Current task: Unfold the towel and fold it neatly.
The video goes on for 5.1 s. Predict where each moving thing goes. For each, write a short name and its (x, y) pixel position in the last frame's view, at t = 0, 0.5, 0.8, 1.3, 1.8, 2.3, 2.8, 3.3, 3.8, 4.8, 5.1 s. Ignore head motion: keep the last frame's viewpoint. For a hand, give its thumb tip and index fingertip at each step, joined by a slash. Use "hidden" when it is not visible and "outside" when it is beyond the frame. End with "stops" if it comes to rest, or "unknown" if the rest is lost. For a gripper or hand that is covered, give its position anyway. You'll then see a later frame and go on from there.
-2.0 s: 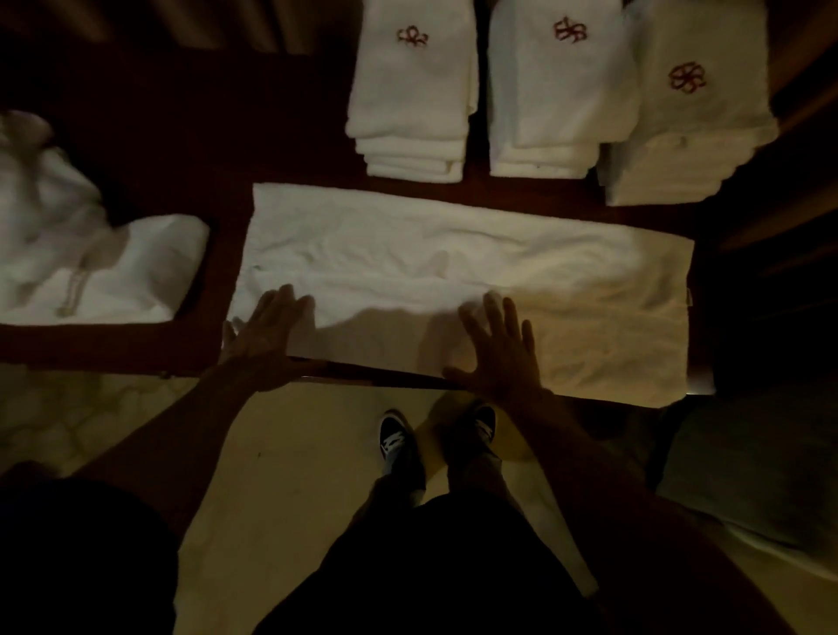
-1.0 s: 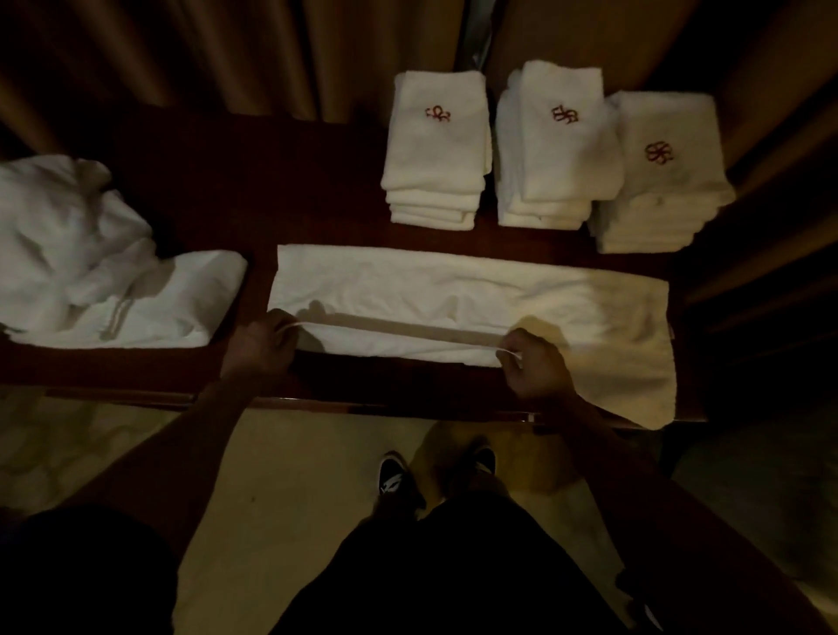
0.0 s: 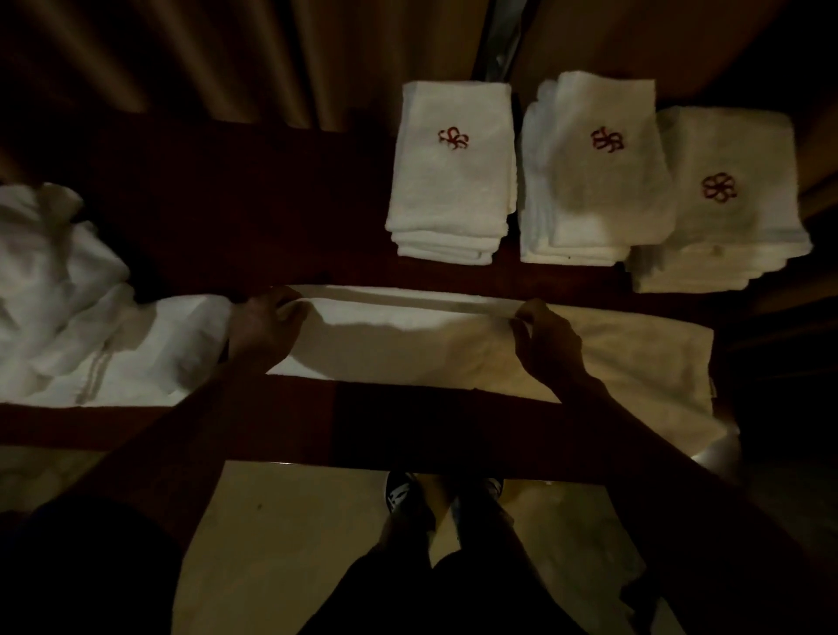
white towel with red flower: (478, 351) (479, 347) (484, 346) (501, 348) (498, 353) (509, 353) (505, 347) (529, 348) (555, 333) (525, 363) (467, 353)
left hand: (305, 301)/(303, 299) (309, 310)/(287, 288) (358, 320)/(333, 287) (516, 358)/(505, 319) (595, 384)/(607, 363) (608, 351)/(602, 349) (607, 318)/(598, 317) (664, 345)/(665, 331) (677, 337)/(685, 312) (586, 296)/(595, 290) (499, 294)/(514, 282)
right hand: (513, 320)/(517, 319) (504, 318)/(518, 305) (505, 325)/(528, 297) (618, 383)/(649, 352) (677, 457)/(698, 405) (716, 398)/(711, 389) (704, 363)/(710, 371) (715, 378)/(734, 372) (708, 394)/(707, 414) (634, 383)/(644, 384) (524, 384)/(536, 383)

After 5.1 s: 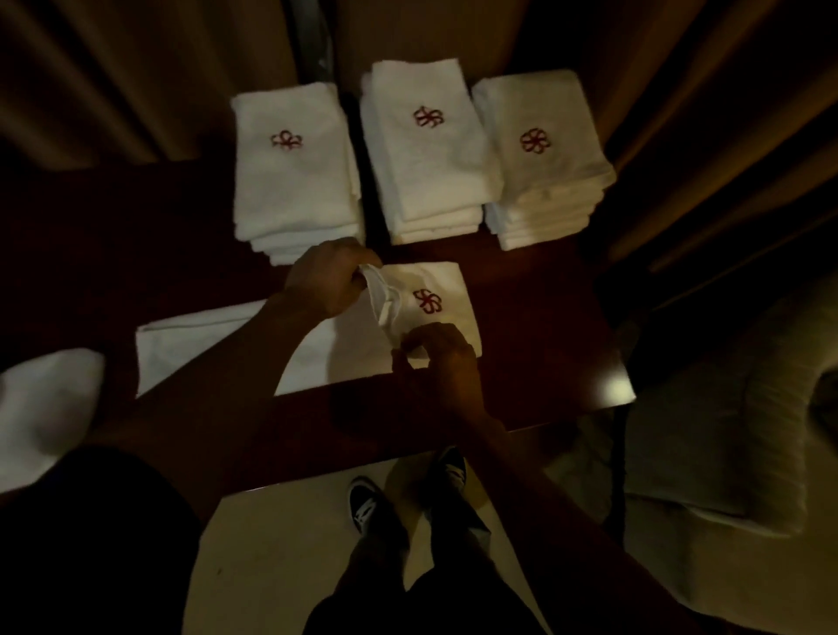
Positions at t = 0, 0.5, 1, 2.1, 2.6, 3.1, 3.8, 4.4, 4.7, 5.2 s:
white towel with red flower: (340, 338) (315, 338) (289, 339) (285, 342) (294, 340) (310, 334) (392, 326) (373, 334) stops
left hand: (364, 276)/(376, 262) (322, 300)/(328, 280) (240, 335)/(239, 321) (353, 318)/(329, 307) (363, 302)/(342, 293) (402, 279)/(396, 267) (543, 274)/(538, 264) (493, 289)/(478, 265) (359, 311)/(342, 283) (161, 350)/(144, 326)
right hand: (398, 352)/(408, 348) (353, 361)/(364, 355) (282, 370)/(296, 360) (369, 349)/(377, 331) (373, 365)/(376, 348) (424, 322)/(427, 319) (573, 324)/(600, 304) (512, 309)/(531, 278) (389, 320)/(401, 283) (194, 381)/(217, 336)

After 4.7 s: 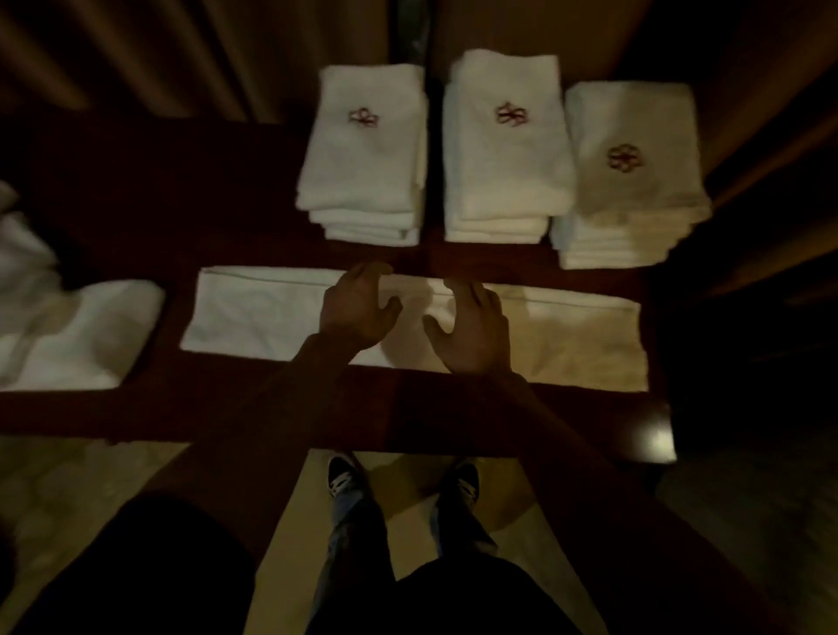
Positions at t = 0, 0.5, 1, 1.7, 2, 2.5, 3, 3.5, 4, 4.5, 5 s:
white towel with red flower: (412, 327) (412, 327) (402, 324) (435, 328) (486, 332) (515, 327) (515, 325) (526, 331) (542, 337) (548, 338) (470, 316)
left hand: (397, 301)/(387, 270) (211, 298)/(202, 273) (216, 285)/(216, 269) (297, 239)/(287, 236) (408, 252)/(395, 251) (498, 288)/(485, 283) (497, 321)/(492, 303) (564, 330)/(556, 307) (636, 319)/(645, 290) (635, 300)/(636, 293) (513, 257)/(522, 248)
right hand: (424, 317)/(445, 282) (233, 333)/(262, 295) (218, 360)/(229, 332) (282, 313)/(307, 319) (408, 325)/(425, 332) (500, 350)/(511, 354) (498, 354)/(517, 341) (579, 349)/(601, 347) (648, 373)/(648, 390) (657, 352)/(665, 358) (518, 321)/(532, 313)

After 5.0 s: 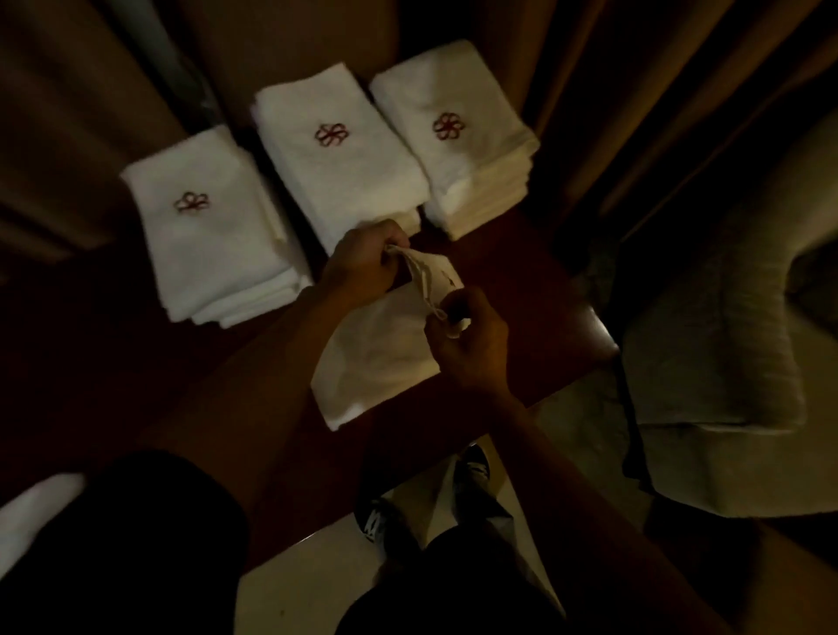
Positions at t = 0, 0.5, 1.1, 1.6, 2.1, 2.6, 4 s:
white towel with red flower: (393, 334) (355, 358) (341, 373) (349, 375) (359, 377) (360, 393) (151, 178)
left hand: (401, 262)/(405, 250) (302, 356)/(306, 338) (329, 351)/(322, 330) (344, 376)/(327, 332) (335, 360)/(306, 343) (338, 373)/(310, 365) (111, 184)/(69, 149)
right hand: (434, 319)/(442, 306) (344, 404)/(342, 388) (343, 385)/(383, 341) (337, 406)/(393, 342) (380, 380)/(422, 349) (386, 382)/(417, 351) (189, 154)/(189, 96)

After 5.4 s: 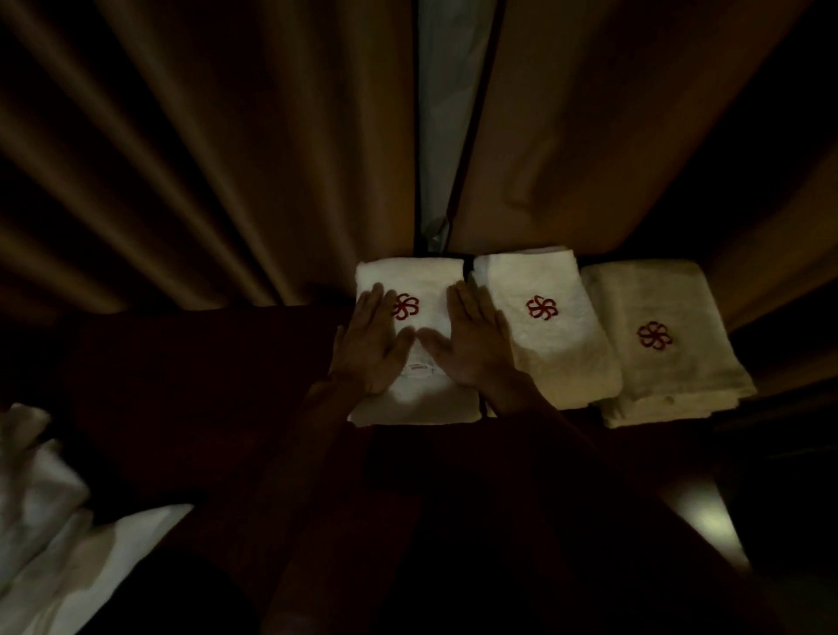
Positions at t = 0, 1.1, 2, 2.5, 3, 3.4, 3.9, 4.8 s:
white towel with blue flower: hidden outside outside (161, 493) (201, 472) (153, 440) (126, 418) (82, 449)
white towel with red flower and label: hidden (80, 621) (145, 590) stops
crumpled white towel: hidden outside outside (117, 469) (158, 433) stops
left hand: (410, 325)/(390, 289) outside/(23, 607) (14, 504)/(46, 515) (180, 492)/(182, 491) (244, 630)/(207, 511) (193, 530)/(159, 465) (128, 459)/(130, 439) outside
right hand: (423, 325)/(457, 281) outside/(103, 566) (64, 562)/(114, 476) (199, 474)/(201, 501) (231, 505)/(242, 499) (194, 460)/(206, 462) (142, 420)/(146, 431) (41, 352)/(84, 378)

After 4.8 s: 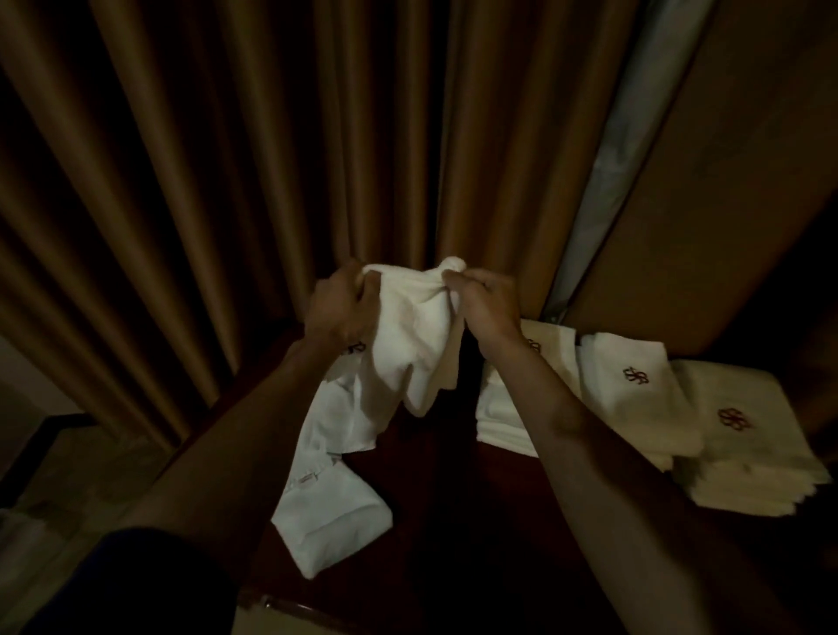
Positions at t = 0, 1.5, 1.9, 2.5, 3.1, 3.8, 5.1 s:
white towel with blue flower: (412, 330) (564, 525) (567, 520) (581, 535) (570, 537) (570, 542) (623, 508)
left hand: (374, 270)/(367, 283) (526, 574)/(521, 515) (513, 524)/(511, 500) (480, 463)/(481, 437) (465, 578)/(474, 526) (465, 586)/(467, 568) (480, 412)/(478, 410)
right hand: (445, 273)/(443, 291) (639, 611)/(663, 586) (645, 620)/(659, 570) (679, 590)/(673, 550) outside/(646, 591) outside (795, 512)/(785, 494)

